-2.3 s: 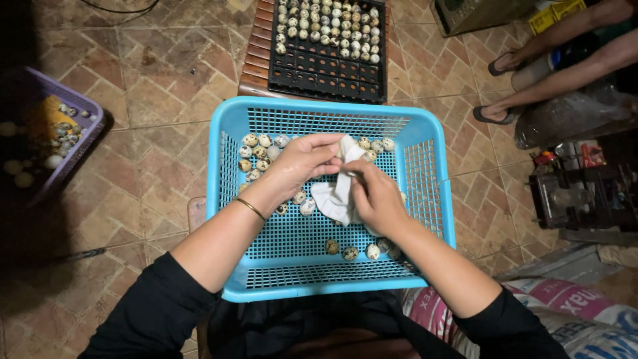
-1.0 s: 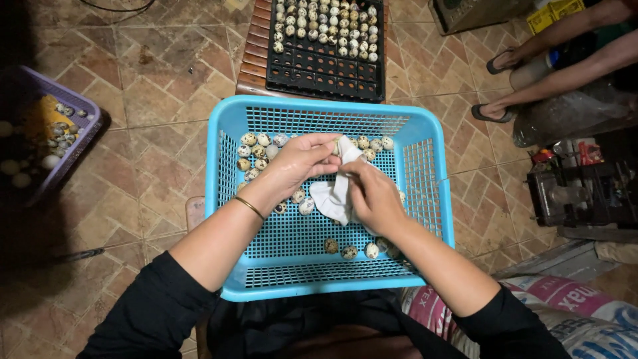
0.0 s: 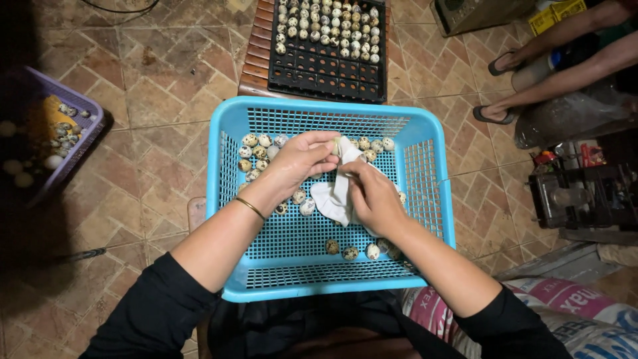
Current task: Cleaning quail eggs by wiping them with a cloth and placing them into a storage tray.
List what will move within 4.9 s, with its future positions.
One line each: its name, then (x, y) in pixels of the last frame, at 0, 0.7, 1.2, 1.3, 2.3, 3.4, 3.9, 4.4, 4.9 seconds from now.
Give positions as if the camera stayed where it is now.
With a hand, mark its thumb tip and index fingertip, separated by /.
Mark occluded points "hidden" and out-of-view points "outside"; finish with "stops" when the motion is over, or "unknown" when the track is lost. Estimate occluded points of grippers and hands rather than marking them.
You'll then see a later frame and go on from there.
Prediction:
white cloth: (337, 186) (337, 187) (337, 187) (338, 189) (339, 197) (343, 202) stops
left hand: (332, 145)/(337, 135) (333, 145)/(339, 136) (340, 143)/(341, 133) (340, 142)/(339, 132) (336, 134)/(347, 130) (336, 133)/(345, 131) (332, 132)/(341, 131) stops
right hand: (355, 183)/(342, 172) (355, 182)/(344, 170) (357, 177)/(348, 164) (356, 178)/(349, 163) (347, 182)/(341, 177) (355, 171)/(378, 192) (357, 176)/(374, 203) (347, 182)/(374, 195) (358, 185)/(377, 196)

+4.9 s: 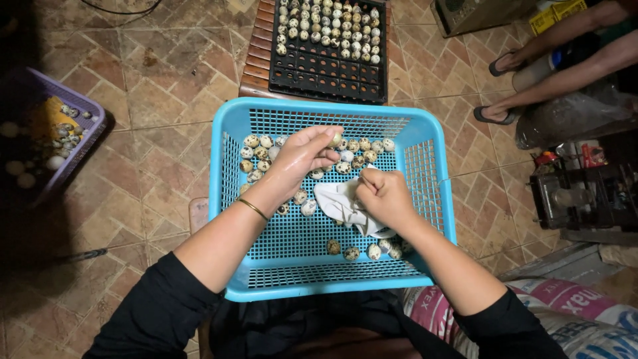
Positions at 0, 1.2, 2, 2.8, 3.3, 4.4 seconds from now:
pale quail egg: (336, 139) (357, 166) hidden hidden (334, 147) (347, 154)
white cloth: (346, 203) (351, 204) (348, 200) (356, 193) (358, 193) (350, 192)
left hand: (330, 132)/(339, 132) (354, 160)/(367, 152) (341, 151)/(351, 135) (339, 146)/(341, 135) (343, 150)/(341, 139) (346, 155)/(349, 142)
right hand: (358, 185)/(378, 196) (359, 170)/(377, 182) (355, 173)/(366, 177) (386, 162)/(362, 173) (362, 169)/(366, 149) (352, 172)/(351, 150)

